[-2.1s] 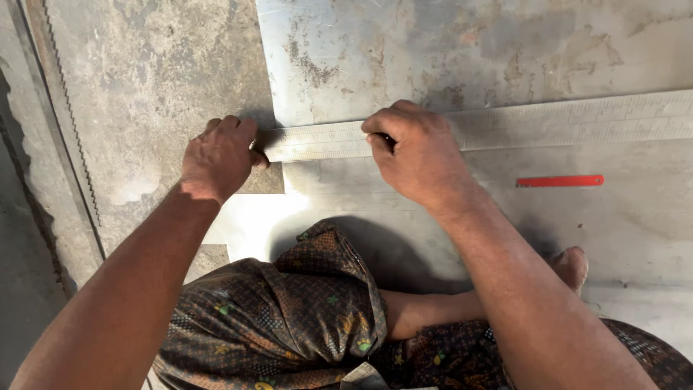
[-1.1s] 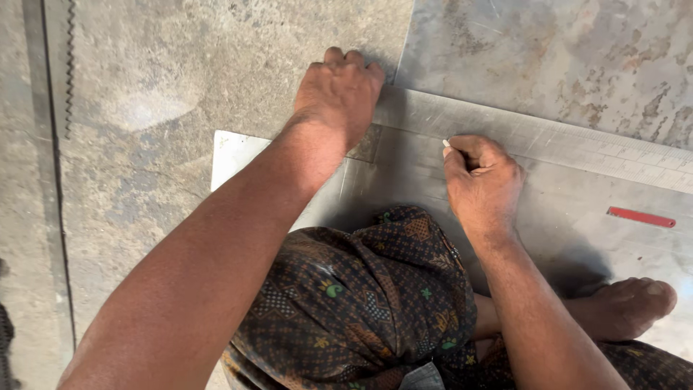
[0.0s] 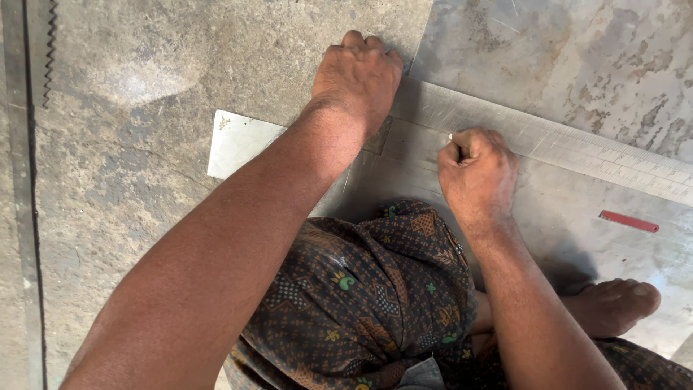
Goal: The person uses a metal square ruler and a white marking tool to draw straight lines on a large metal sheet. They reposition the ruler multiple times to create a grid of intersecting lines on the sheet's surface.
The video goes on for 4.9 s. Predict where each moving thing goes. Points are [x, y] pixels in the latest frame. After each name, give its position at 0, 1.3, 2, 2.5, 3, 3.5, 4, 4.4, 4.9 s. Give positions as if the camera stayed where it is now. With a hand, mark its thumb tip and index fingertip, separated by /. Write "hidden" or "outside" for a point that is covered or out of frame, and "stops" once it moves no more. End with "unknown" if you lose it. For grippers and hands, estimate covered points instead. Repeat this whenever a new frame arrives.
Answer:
steel L-shaped square ruler: [558, 144] [586, 158] [575, 152] [579, 155] [592, 155] [586, 154] [592, 148] [580, 142] [579, 145]
small white chalk marker: [450, 138] [468, 250] hidden hidden [444, 225] [452, 204] [460, 181] [470, 170] [482, 157]
left hand: [359, 102]/[372, 64] [359, 101]/[363, 69] [366, 109]/[354, 68] [363, 107]/[351, 71] [363, 104]/[356, 59] [348, 87]/[358, 58] [353, 98]/[355, 58] [358, 97]/[348, 60] [362, 98]/[351, 64]
right hand: [455, 145]/[455, 145] [478, 259]/[478, 245] [472, 259]/[464, 235] [470, 249]/[468, 221] [458, 232]/[456, 218] [420, 187]/[418, 175] [461, 188]/[462, 180] [413, 186]/[406, 169] [458, 162]/[456, 150]

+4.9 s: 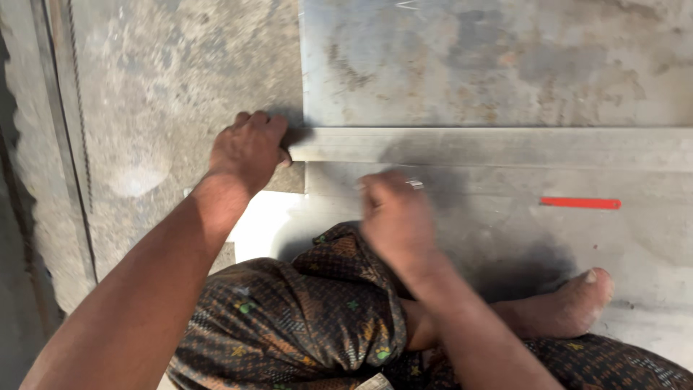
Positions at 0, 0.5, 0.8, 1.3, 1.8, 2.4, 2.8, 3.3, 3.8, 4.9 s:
steel L-shaped square ruler: [509, 146] [477, 151] [472, 149] [468, 147] [463, 146] [512, 137] [509, 136] [475, 140] [443, 142] [468, 129]
small white chalk marker: [395, 183] [406, 168] [406, 166] [401, 163] [399, 208] [381, 207] [368, 206] [353, 204] [394, 160] [384, 163]
left hand: [288, 158]/[277, 135] [278, 159]/[288, 128] [280, 158]/[289, 122] [284, 154]/[292, 118] [281, 146]/[286, 116] [294, 150]/[280, 126] [293, 151]/[275, 125] [268, 150]/[276, 120] [277, 147]/[278, 124] [271, 139]/[276, 120]
right hand: [370, 193]/[365, 183] [408, 174]/[411, 168] [410, 172]/[411, 167] [407, 169]/[407, 165] [406, 208]/[406, 201] [345, 223]/[337, 216] [335, 225]/[337, 220] [360, 202]/[356, 194] [398, 165]/[400, 156] [390, 164]/[388, 156]

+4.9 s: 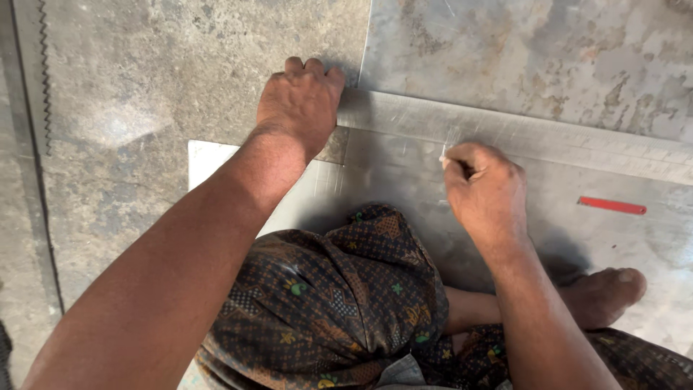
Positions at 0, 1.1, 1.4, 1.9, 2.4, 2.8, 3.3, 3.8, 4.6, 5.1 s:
steel L-shaped square ruler: [536, 139] [525, 133] [511, 127] [498, 122] [504, 120] [504, 119] [503, 124] [500, 125] [497, 114] [493, 112]
small white chalk marker: [443, 159] [433, 140] [430, 137] [426, 135] [428, 131] [428, 130] [426, 135] [448, 134] [486, 134] [481, 128]
left hand: [310, 109]/[318, 87] [311, 107]/[318, 80] [310, 103]/[321, 77] [319, 103]/[327, 68] [320, 105]/[329, 65] [322, 105]/[330, 64] [325, 94]/[331, 60] [320, 101]/[330, 60] [326, 108]/[323, 67] [328, 106]/[322, 67]
right hand: [450, 162]/[449, 153] [439, 143]/[440, 137] [437, 142]/[438, 138] [434, 137]/[432, 135] [437, 136]/[436, 133] [436, 133]/[435, 133] [433, 140]/[434, 137] [436, 141]/[435, 142] [488, 139]/[489, 140] [483, 133]/[487, 128]

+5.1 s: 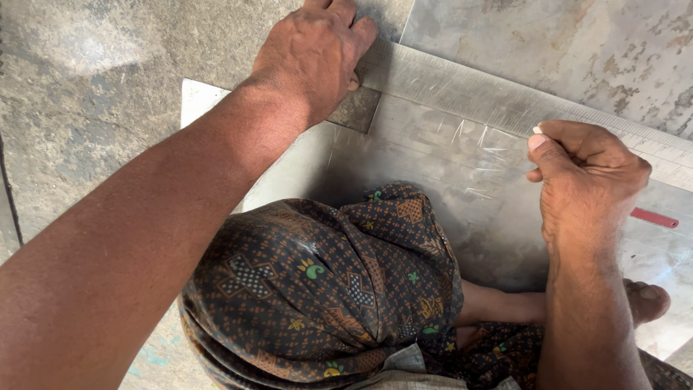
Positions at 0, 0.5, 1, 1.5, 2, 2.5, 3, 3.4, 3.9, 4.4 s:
steel L-shaped square ruler: [552, 113] [551, 124] [542, 121] [536, 118] [535, 115] [538, 119] [536, 118] [542, 120] [578, 144] [603, 141]
small white chalk marker: [537, 130] [460, 127] [453, 122] [447, 130] [445, 114] [445, 119] [455, 132] [450, 121] hidden hidden
left hand: [353, 80]/[353, 31] [343, 68]/[353, 34] [334, 62]/[353, 35] [334, 65]/[352, 34] [330, 63]/[354, 27] [336, 62]/[356, 28] [343, 56]/[359, 31] [342, 55]/[360, 25] [343, 78]/[352, 39] [347, 67]/[347, 28]
right hand: [538, 137]/[545, 131] [466, 135]/[470, 132] [458, 132]/[459, 130] [457, 138]/[454, 134] [454, 127]/[451, 124] [456, 128]/[453, 125] [466, 138]/[463, 132] [458, 133]/[456, 133] outside outside

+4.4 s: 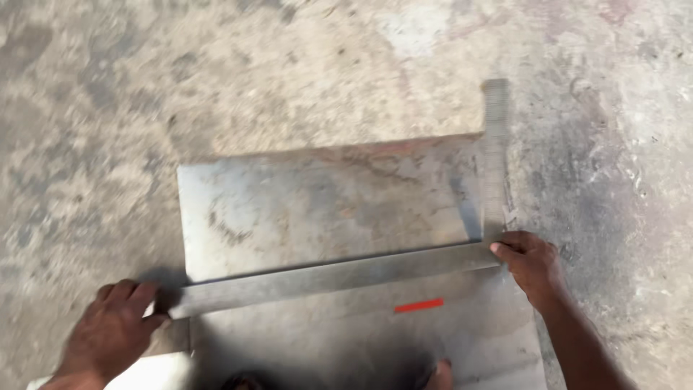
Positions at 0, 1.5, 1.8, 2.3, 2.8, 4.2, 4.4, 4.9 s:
steel L-shaped square ruler: [346, 275] [307, 143] [307, 142] [313, 143] [321, 144] [327, 132] [319, 139] [303, 147]
left hand: [163, 314]/[156, 290] [97, 192]/[74, 153] [92, 183]/[67, 144] [94, 178]/[72, 140] [112, 175]/[95, 141] [151, 151]/[147, 136] [154, 159]/[146, 139] [154, 181]/[142, 141]
right hand: [497, 244]/[502, 238] [385, 151]/[409, 114] [385, 150]/[410, 116] [383, 150]/[409, 117] [382, 149]/[408, 119] [289, 167]/[297, 166] [282, 169]/[284, 151] [287, 160]/[285, 155]

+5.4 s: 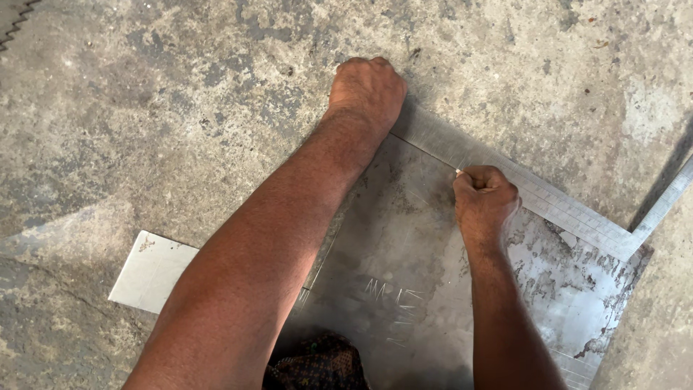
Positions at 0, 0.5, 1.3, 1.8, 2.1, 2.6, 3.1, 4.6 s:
steel L-shaped square ruler: [522, 188] [525, 187] [523, 189] [523, 180] [519, 178] [505, 171] stops
small white chalk marker: [458, 172] [443, 198] [454, 172] [450, 163] [449, 162] [433, 156] stops
left hand: [353, 128]/[368, 85] [352, 123]/[366, 83] [351, 120]/[367, 84] [347, 103]/[359, 75] [346, 100]/[358, 71] [342, 100]/[355, 71] [349, 96]/[356, 72] [348, 95]/[356, 69]
right hand: [465, 180]/[465, 176] [456, 190]/[456, 190] [462, 180]/[457, 176] [456, 169]/[457, 161] [453, 169]/[454, 162] [438, 162]/[439, 156] stops

